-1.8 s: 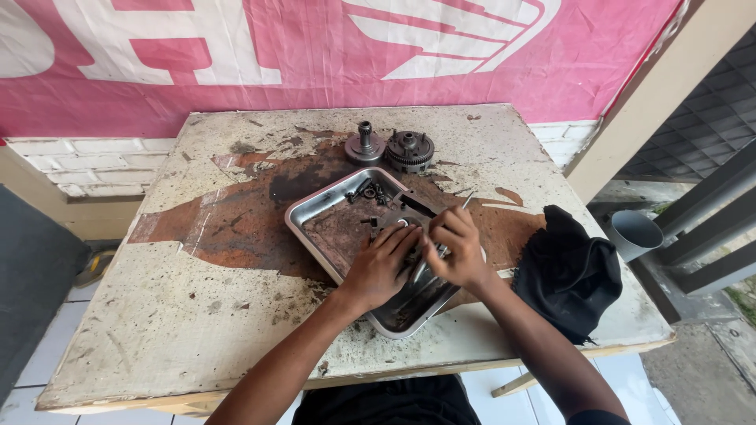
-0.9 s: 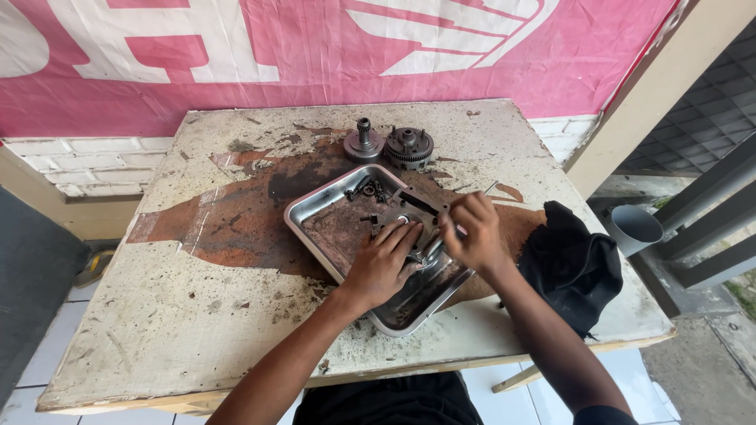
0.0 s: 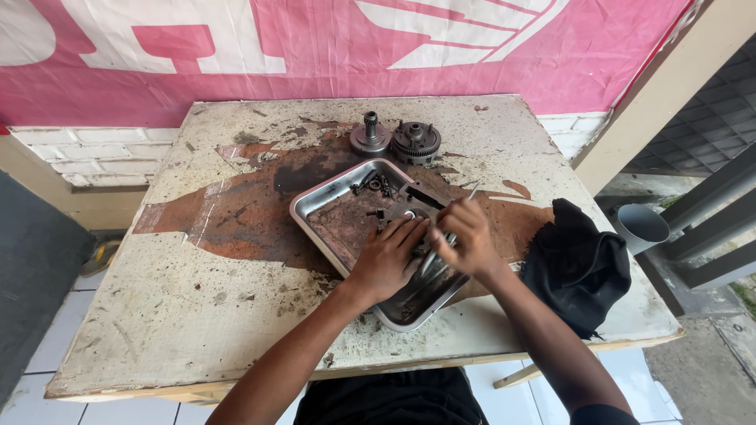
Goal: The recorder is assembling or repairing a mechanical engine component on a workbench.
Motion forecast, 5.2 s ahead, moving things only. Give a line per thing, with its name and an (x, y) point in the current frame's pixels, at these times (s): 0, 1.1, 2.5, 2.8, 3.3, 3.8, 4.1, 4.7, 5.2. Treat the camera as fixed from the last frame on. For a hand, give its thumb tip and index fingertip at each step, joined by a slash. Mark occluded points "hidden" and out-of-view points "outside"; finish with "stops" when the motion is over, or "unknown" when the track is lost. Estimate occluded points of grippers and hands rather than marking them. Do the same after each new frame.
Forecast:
thin metal scraper tool: (446, 229) (447, 225) (455, 225) (452, 223) (448, 231) (442, 236) (463, 215) stops
right hand: (431, 230)/(441, 235) (428, 224)/(437, 228) (432, 227)/(440, 225) (431, 223)/(439, 224) (427, 234)/(432, 233) (420, 242)/(428, 241) (445, 213)/(450, 217) (442, 213)/(446, 218) (475, 209)/(447, 215)

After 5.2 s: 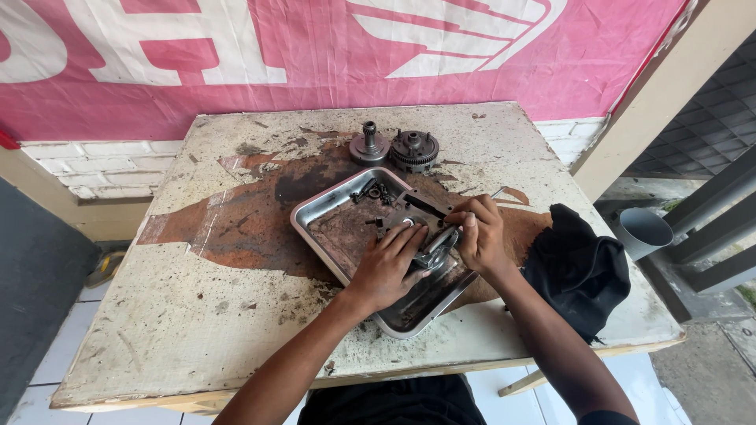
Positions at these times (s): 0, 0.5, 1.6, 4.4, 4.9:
right hand: (473, 216)/(446, 222) (450, 212)/(455, 223) (450, 213)/(455, 223) (440, 215)/(447, 230) (438, 215)/(446, 230)

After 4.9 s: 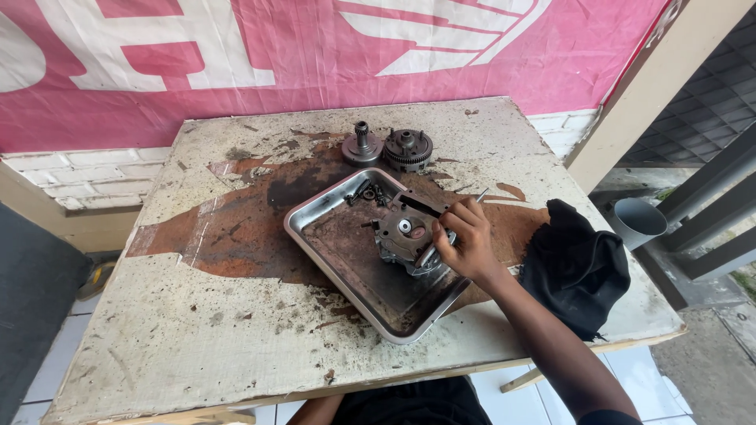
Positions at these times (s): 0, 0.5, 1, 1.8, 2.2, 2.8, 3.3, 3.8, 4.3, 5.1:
thin metal scraper tool: (452, 228) (451, 226) (452, 235) (462, 228) (466, 220) (465, 222) (460, 216) (464, 218) (461, 218) (442, 244)
right hand: (433, 220)/(442, 234) (434, 225)/(440, 233) (436, 227)/(444, 242) (438, 225)/(447, 232) (448, 214)/(456, 225) (445, 216)/(454, 228) (439, 213)/(450, 226) (447, 211)/(455, 225) (441, 216)/(451, 227) (419, 246)/(428, 249)

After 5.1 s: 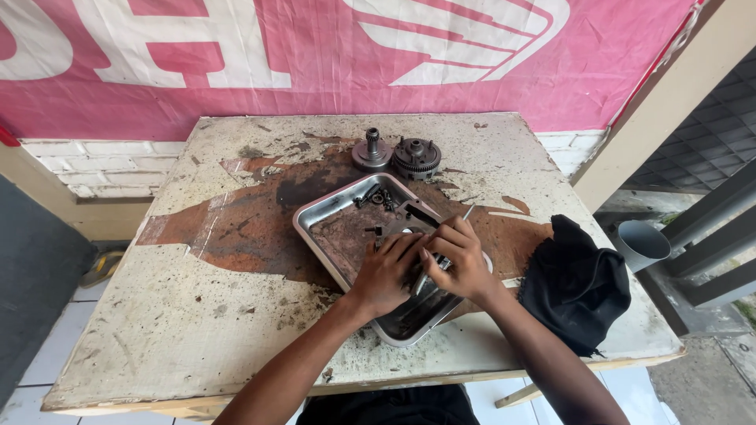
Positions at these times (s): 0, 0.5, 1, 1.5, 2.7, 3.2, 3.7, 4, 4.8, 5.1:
thin metal scraper tool: (444, 249) (441, 251) (444, 251) (451, 245) (438, 251) (439, 251) (442, 247) (463, 230) (444, 243) (448, 247)
right hand: (422, 249)/(430, 254) (418, 253)/(429, 260) (419, 258)/(429, 259) (431, 246)/(440, 250) (416, 255)/(427, 258) (418, 255)/(429, 256) (419, 252)/(430, 255) (442, 231)/(451, 237) (426, 243)/(436, 250) (428, 248)/(438, 253)

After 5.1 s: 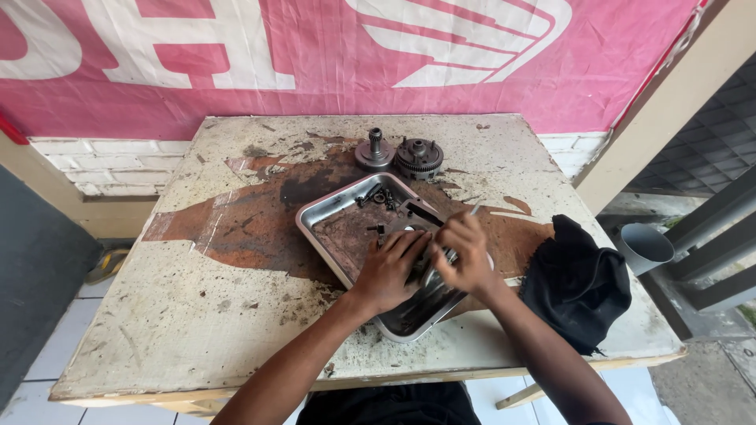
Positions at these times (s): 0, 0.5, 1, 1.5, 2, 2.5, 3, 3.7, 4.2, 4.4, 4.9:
thin metal scraper tool: (450, 244) (447, 244) (454, 241) (455, 240) (466, 233) (463, 231) (462, 231) (442, 250) (444, 249) (460, 233) (472, 229)
right hand: (431, 245)/(440, 250) (425, 245)/(436, 252) (433, 237)/(444, 248) (432, 231)/(444, 245) (446, 229)/(452, 240) (444, 230)/(452, 241) (440, 232)/(447, 240) (421, 253)/(431, 259) (422, 253)/(433, 258) (447, 223)/(455, 233) (450, 219)/(461, 235)

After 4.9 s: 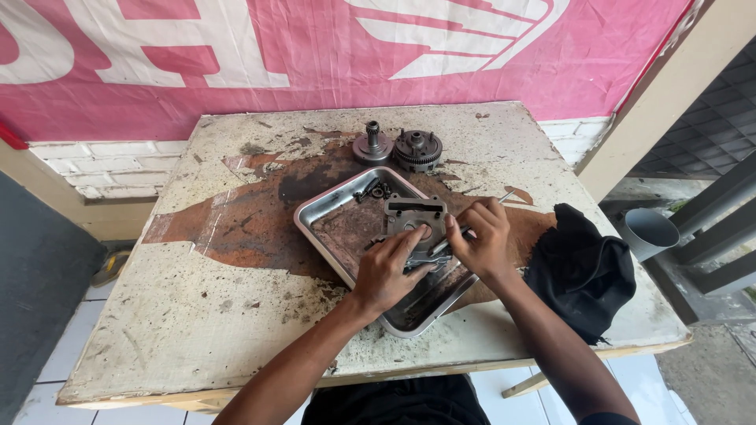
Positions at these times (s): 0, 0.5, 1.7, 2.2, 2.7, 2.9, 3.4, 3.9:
thin metal scraper tool: (470, 223) (469, 219) (479, 221) (470, 220) (466, 221) (457, 230) (475, 220) (476, 217)
left hand: (427, 260)/(423, 227) (430, 258)/(425, 235) (400, 263)/(418, 234) (383, 278)/(418, 237) (386, 263)/(418, 233) (375, 257)/(411, 227) (393, 246)/(376, 220) (400, 238)/(369, 242)
right hand: (449, 214)/(460, 229) (446, 207)/(460, 223) (458, 208)/(470, 223) (447, 211)/(459, 227) (445, 214)/(457, 227) (433, 227)/(444, 237) (447, 210)/(460, 224) (454, 208)/(465, 224)

